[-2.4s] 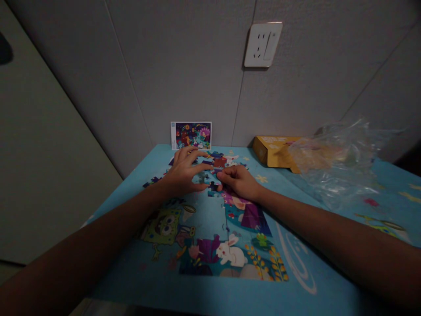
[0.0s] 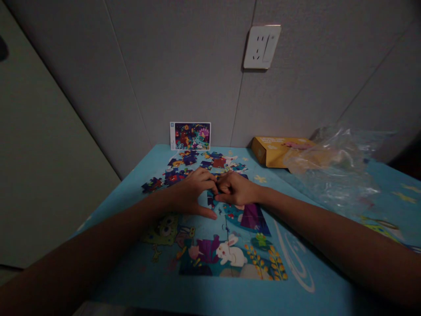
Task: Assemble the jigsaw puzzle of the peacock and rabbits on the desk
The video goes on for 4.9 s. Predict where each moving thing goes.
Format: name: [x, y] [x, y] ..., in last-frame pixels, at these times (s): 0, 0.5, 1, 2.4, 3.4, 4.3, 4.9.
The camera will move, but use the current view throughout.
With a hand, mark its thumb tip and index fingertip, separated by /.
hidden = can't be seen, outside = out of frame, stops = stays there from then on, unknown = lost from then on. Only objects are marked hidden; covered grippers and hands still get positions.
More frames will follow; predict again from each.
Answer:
red-brown puzzle piece: [219, 162] [219, 162] [219, 162] [219, 162] [203, 149] [205, 160] [212, 161]
left hand: [214, 222]/[217, 196] [211, 219]/[216, 200] [209, 218]/[212, 203] [205, 185]/[204, 172] [188, 165]/[197, 149] [189, 177]/[201, 159] [203, 175]/[207, 162]
right hand: [216, 199]/[234, 195] [224, 198]/[241, 191] [219, 196]/[234, 193] [220, 171]/[219, 160] [236, 169]/[230, 147] [240, 168]/[241, 152] [230, 171]/[227, 157]

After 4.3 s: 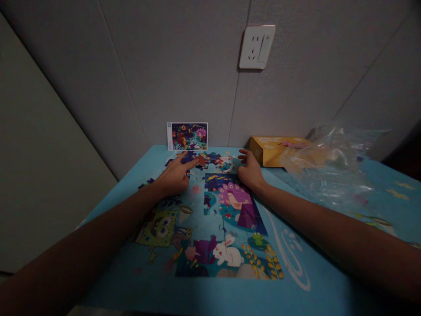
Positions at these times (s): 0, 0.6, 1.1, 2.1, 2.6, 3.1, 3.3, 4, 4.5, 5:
red-brown puzzle piece: [202, 161] [208, 161] [213, 169] hidden hidden hidden hidden hidden hidden hidden
left hand: [186, 177]/[198, 159] [200, 175]/[204, 162] [189, 168]/[187, 157] [186, 161]/[190, 154] [181, 165]/[182, 162] [181, 168]/[187, 158] [181, 169]/[190, 159] [189, 179]/[192, 166] [185, 185]/[189, 176] [187, 184]/[194, 176]
right hand: [237, 168]/[238, 152] [227, 171]/[224, 157] [213, 175]/[211, 167] [214, 177]/[214, 164] [216, 175]/[219, 168] [216, 176]/[219, 168] [216, 176]/[219, 167] [216, 176]/[218, 167] [217, 176]/[218, 167] [208, 190]/[198, 181]

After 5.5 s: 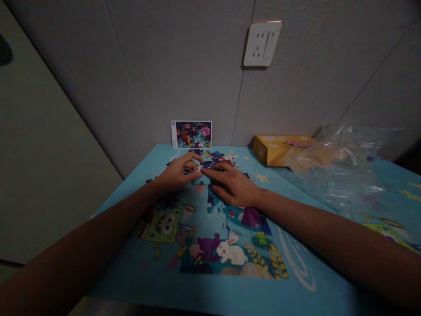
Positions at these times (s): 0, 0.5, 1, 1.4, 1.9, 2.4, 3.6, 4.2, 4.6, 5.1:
light blue puzzle piece with small white rabbit: [199, 170] [209, 179] [210, 179] [211, 178] [209, 184] [208, 186] [214, 220] [214, 223] [214, 225] [213, 228]
left hand: [201, 174]/[202, 165] [205, 177]/[212, 164] [204, 178]/[209, 167] [205, 184]/[208, 173] [203, 186]/[204, 180] [202, 187]/[204, 183] [207, 228]/[211, 211] [210, 235]/[208, 215] [208, 237]/[208, 216] [209, 230]/[201, 208]
right hand: [213, 188]/[201, 171] [217, 178]/[211, 164] [216, 184]/[209, 170] [218, 178]/[213, 168] [218, 182]/[213, 179] [218, 184]/[213, 185] [215, 213]/[232, 209] [214, 220]/[230, 213] [213, 229]/[225, 217] [212, 230]/[228, 212]

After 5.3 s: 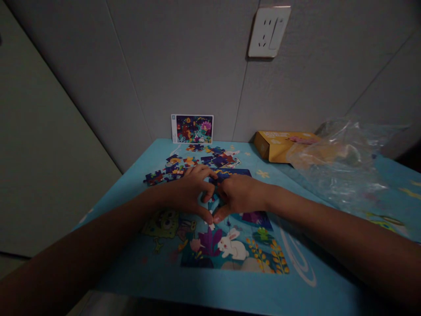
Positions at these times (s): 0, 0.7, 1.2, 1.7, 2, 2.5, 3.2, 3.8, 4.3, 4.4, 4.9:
orange and navy puzzle piece: [174, 161] [174, 161] [174, 160] [174, 159] [174, 159] [207, 176] [220, 163] hidden hidden hidden hidden
orange and yellow flower puzzle piece: [190, 162] [190, 162] [190, 162] [190, 162] [190, 162] [190, 162] [190, 162] [192, 159] [211, 156] [216, 159] [219, 162]
left hand: [211, 226]/[204, 203] [210, 215]/[203, 201] [186, 164]/[193, 166] [181, 162]/[173, 161] [181, 162]/[174, 158] [208, 181]/[213, 166] [183, 159]/[184, 153] [193, 168]/[189, 160] [195, 160]/[202, 156] [183, 156]/[193, 155] [188, 175]/[186, 166]
right hand: [213, 224]/[226, 206] [211, 211]/[225, 199] [212, 217]/[207, 216] [210, 216]/[210, 216] [211, 215]/[211, 217] [213, 176]/[205, 172] [220, 165]/[219, 160] [215, 177]/[211, 160] [217, 177]/[210, 155] [218, 173]/[215, 153] [218, 171]/[219, 162]

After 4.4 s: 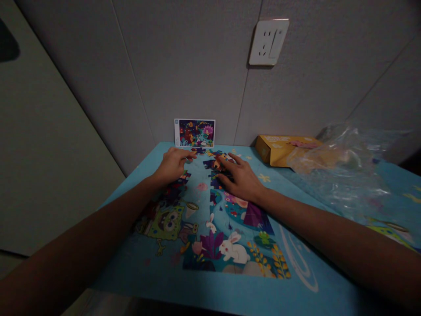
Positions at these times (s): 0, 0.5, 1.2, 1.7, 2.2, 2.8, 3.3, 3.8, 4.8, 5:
purple and yellow puzzle piece: [185, 176] [185, 172] [203, 169] [212, 169] [212, 170] [218, 167] hidden hidden hidden hidden
purple and blue puzzle piece: hidden hidden hidden hidden hidden [174, 175] [176, 166] [202, 176] [205, 171] [202, 170]
left hand: [186, 160]/[196, 159] [190, 178]/[188, 169] [206, 163]/[200, 166] [209, 174]/[208, 164] [207, 176]/[211, 164] [181, 168]/[172, 165] [179, 173]/[174, 162] [204, 168]/[205, 166] [201, 178]/[207, 162] [197, 173]/[206, 160]
right hand: [220, 176]/[217, 157] [220, 175]/[221, 166] [218, 190]/[204, 169] [222, 183]/[211, 162] [221, 181]/[213, 161] [222, 172]/[222, 162] [220, 175]/[219, 160] [221, 188]/[205, 170] [221, 184]/[209, 166] [221, 184]/[209, 169]

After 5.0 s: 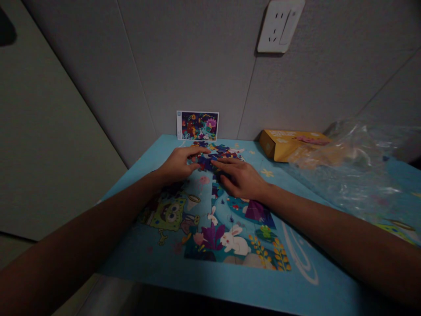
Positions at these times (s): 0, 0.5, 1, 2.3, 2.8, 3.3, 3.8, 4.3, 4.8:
purple and blue puzzle piece: [204, 163] [201, 171] [201, 174] [202, 189] [202, 190] [201, 195] [205, 196] [203, 196] [199, 195]
left hand: [199, 166]/[208, 154] [199, 163]/[208, 152] [200, 167]/[203, 166] [203, 192]/[208, 184] [203, 192]/[207, 186] [207, 181]/[211, 183] [202, 207]/[208, 191] [211, 189]/[209, 189] [198, 207]/[208, 192]
right hand: [223, 177]/[211, 162] [228, 168]/[219, 151] [226, 174]/[215, 163] [226, 175]/[216, 171] stops

